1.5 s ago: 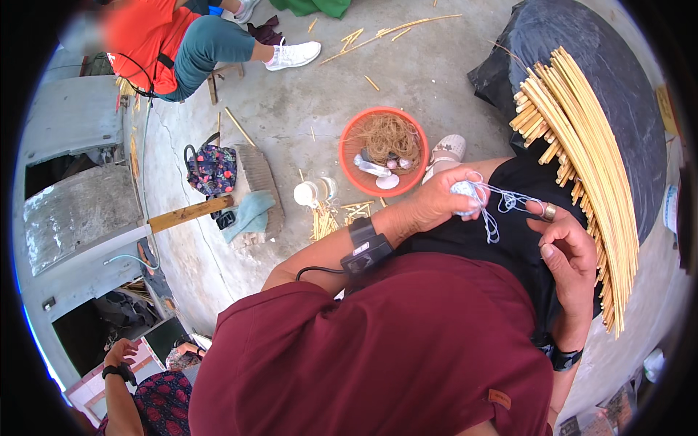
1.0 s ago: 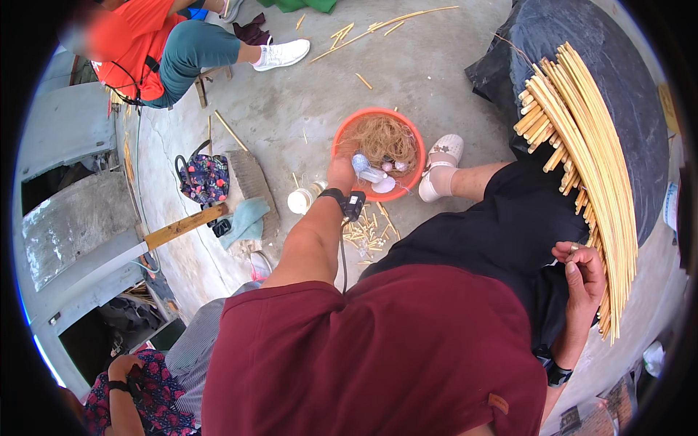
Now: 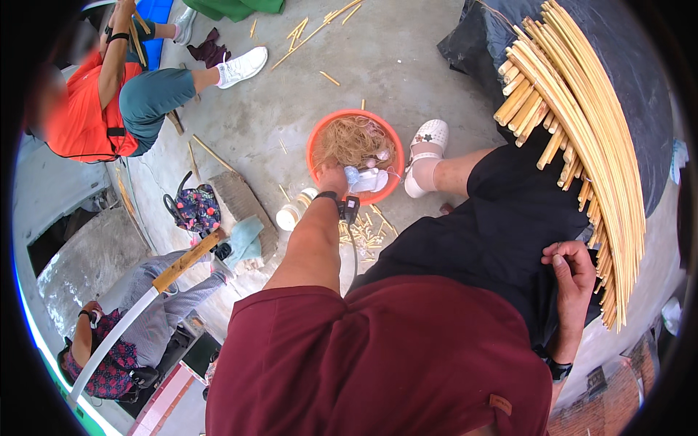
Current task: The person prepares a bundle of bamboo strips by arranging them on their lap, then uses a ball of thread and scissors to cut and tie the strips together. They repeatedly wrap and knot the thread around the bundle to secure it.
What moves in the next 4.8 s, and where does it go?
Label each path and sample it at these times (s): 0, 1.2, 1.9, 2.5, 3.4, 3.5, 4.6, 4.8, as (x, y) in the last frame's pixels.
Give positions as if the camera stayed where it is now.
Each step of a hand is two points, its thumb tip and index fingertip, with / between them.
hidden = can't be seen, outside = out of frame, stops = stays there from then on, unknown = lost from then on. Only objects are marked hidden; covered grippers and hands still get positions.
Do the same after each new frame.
speckled green-white thread ball: hidden (583, 375) (596, 381) (596, 371) (599, 373) (599, 373) (586, 312) (548, 238)
left hand: (341, 177)/(339, 169) (566, 343)/(597, 309) (586, 363)/(605, 346) (578, 353)/(604, 335) (600, 342)/(601, 328) (600, 339)/(600, 328) (572, 272)/(584, 259) (520, 190)/(527, 175)
right hand: (558, 253)/(556, 254) (583, 342)/(594, 340) (595, 362)/(603, 367) (597, 359)/(602, 359) (614, 372)/(615, 365) (611, 379)/(613, 371) (590, 372)/(587, 374) (580, 365)/(577, 368)

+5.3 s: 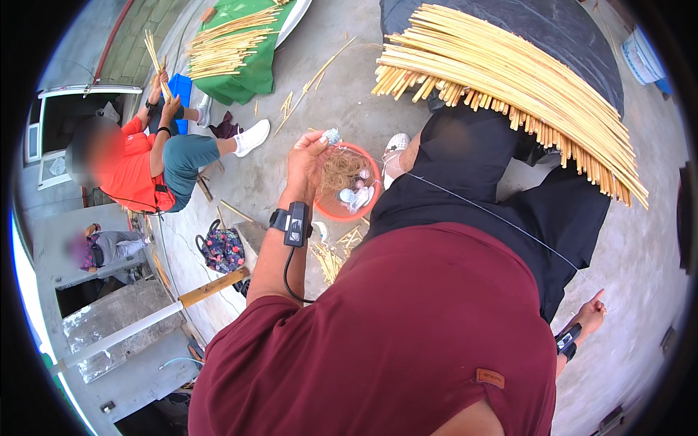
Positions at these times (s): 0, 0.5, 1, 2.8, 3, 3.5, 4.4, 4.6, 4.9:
speckled green-white thread ball: (330, 136) (345, 165) (344, 181) stops
left hand: (324, 139)/(323, 134) (342, 175)/(353, 170) (338, 183)/(341, 181) (584, 138)/(577, 118) (514, 108)/(511, 99) (540, 197)/(529, 182) (540, 118)/(542, 131) (643, 182)/(639, 182) (537, 124)/(538, 127)
right hand: (604, 308)/(602, 310) (619, 296)/(618, 300) (643, 283)/(641, 291) (646, 232)/(631, 226) (677, 270)/(669, 289) (600, 276)/(597, 273) (625, 308)/(623, 306) (675, 275)/(668, 271) unknown

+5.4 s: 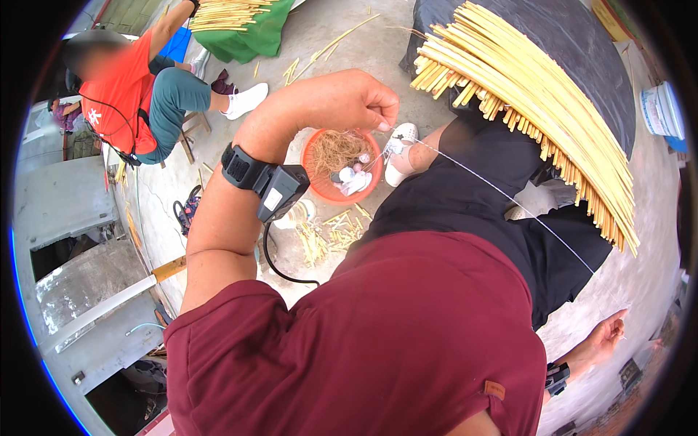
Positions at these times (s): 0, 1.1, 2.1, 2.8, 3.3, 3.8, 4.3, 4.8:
left hand: (383, 130)/(380, 130) (337, 132)/(337, 133) (310, 151)/(311, 128) (317, 184)/(320, 163) (340, 145)/(344, 152) (341, 154)/(344, 157) (342, 137)/(347, 141) (384, 143)/(389, 151)
right hand: (622, 335)/(618, 338) (575, 338)/(573, 336) (355, 154)/(356, 156) (356, 140)/(357, 145) (514, 106)/(504, 100) (660, 328)/(658, 327) (549, 350)/(546, 353) (579, 203)/(572, 202)

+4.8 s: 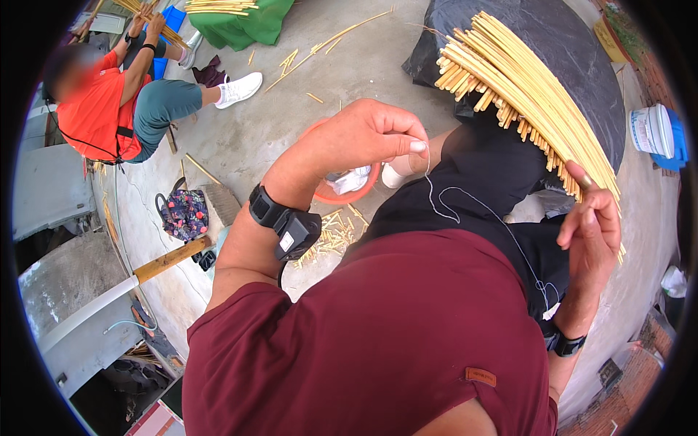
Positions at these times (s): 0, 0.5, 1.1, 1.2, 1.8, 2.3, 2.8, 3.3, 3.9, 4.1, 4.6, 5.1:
length of pale thread: (469, 196) (482, 158) (511, 221) (517, 227) (558, 266) (549, 248) (541, 226) (559, 219) (580, 318) (582, 319) (576, 314) (564, 341)
left hand: (421, 143)/(421, 151) (376, 139)/(374, 145) (347, 126)/(357, 112) (391, 112)/(407, 103) (523, 264)/(526, 261) (508, 216)/(525, 197) (511, 158)/(501, 162) (575, 107)/(571, 137) unknown
right hand: (588, 212)/(582, 211) (595, 199)/(587, 202) (587, 297)/(585, 297) (584, 293)/(582, 294) (587, 298)/(584, 298) (585, 303)/(583, 303) (581, 310)/(579, 310) (579, 301)/(577, 302) (573, 296)/(570, 298) (572, 296)/(569, 296) (569, 297)/(566, 298) (564, 295)/(561, 297)

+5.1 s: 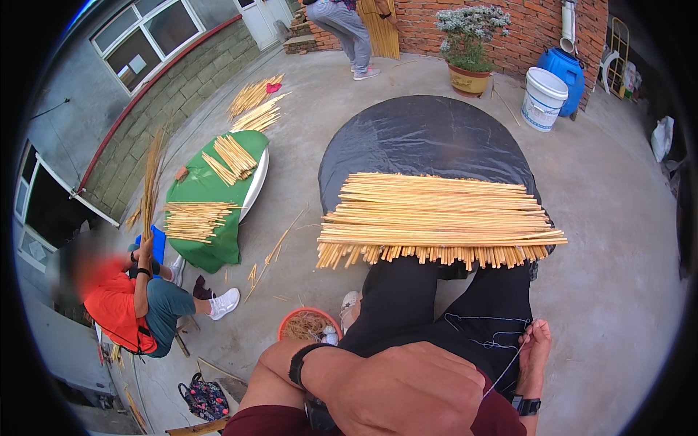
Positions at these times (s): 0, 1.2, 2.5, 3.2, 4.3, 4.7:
long sewing needle: hidden hidden hidden hidden (499, 292) (462, 309)
length of pale thread: (507, 365) (502, 380) (501, 369) (569, 338) (525, 311) (502, 315)
left hand: outside outside outside (555, 325)/(556, 327) (503, 269)/(499, 273) (466, 287)/(458, 291)
right hand: (539, 320)/(537, 324) (535, 324)/(532, 328) (523, 328)/(523, 330) (579, 346)/(577, 345) (500, 389)/(505, 390) (478, 388)/(500, 389)

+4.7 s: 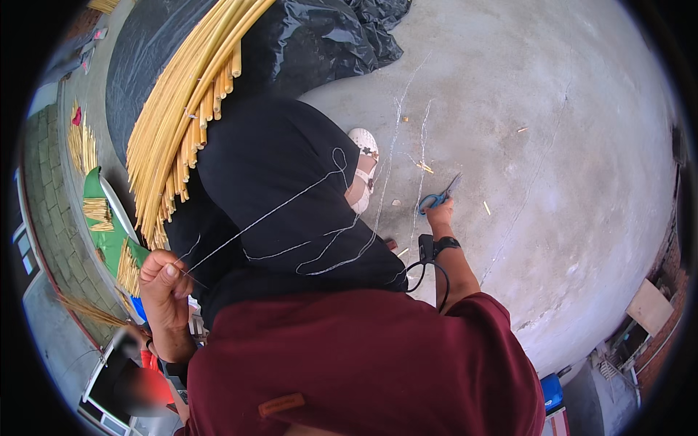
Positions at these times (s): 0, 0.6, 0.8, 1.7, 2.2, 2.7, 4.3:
blue-handled scissors: (441, 197) (441, 190) (446, 197) (127, 280) (139, 344) (465, 194) hidden
long sewing needle: (194, 280) (201, 266) hidden hidden hidden (188, 278) (164, 319)
length of pale thread: (300, 194) (299, 222) (277, 234) (231, 164) (223, 195) (203, 263) (167, 397)
left hand: (169, 264)/(174, 267) (187, 254)/(192, 259) (184, 241)/(190, 243) (179, 198)/(185, 195) (187, 227)/(193, 225) (166, 257)/(175, 255) outside
right hand: (423, 209)/(453, 197) (430, 193)/(456, 197) (438, 198)/(451, 197) (276, 288)/(290, 252) (248, 307)/(269, 271) (469, 170)/(469, 181) (169, 325)/(169, 321)

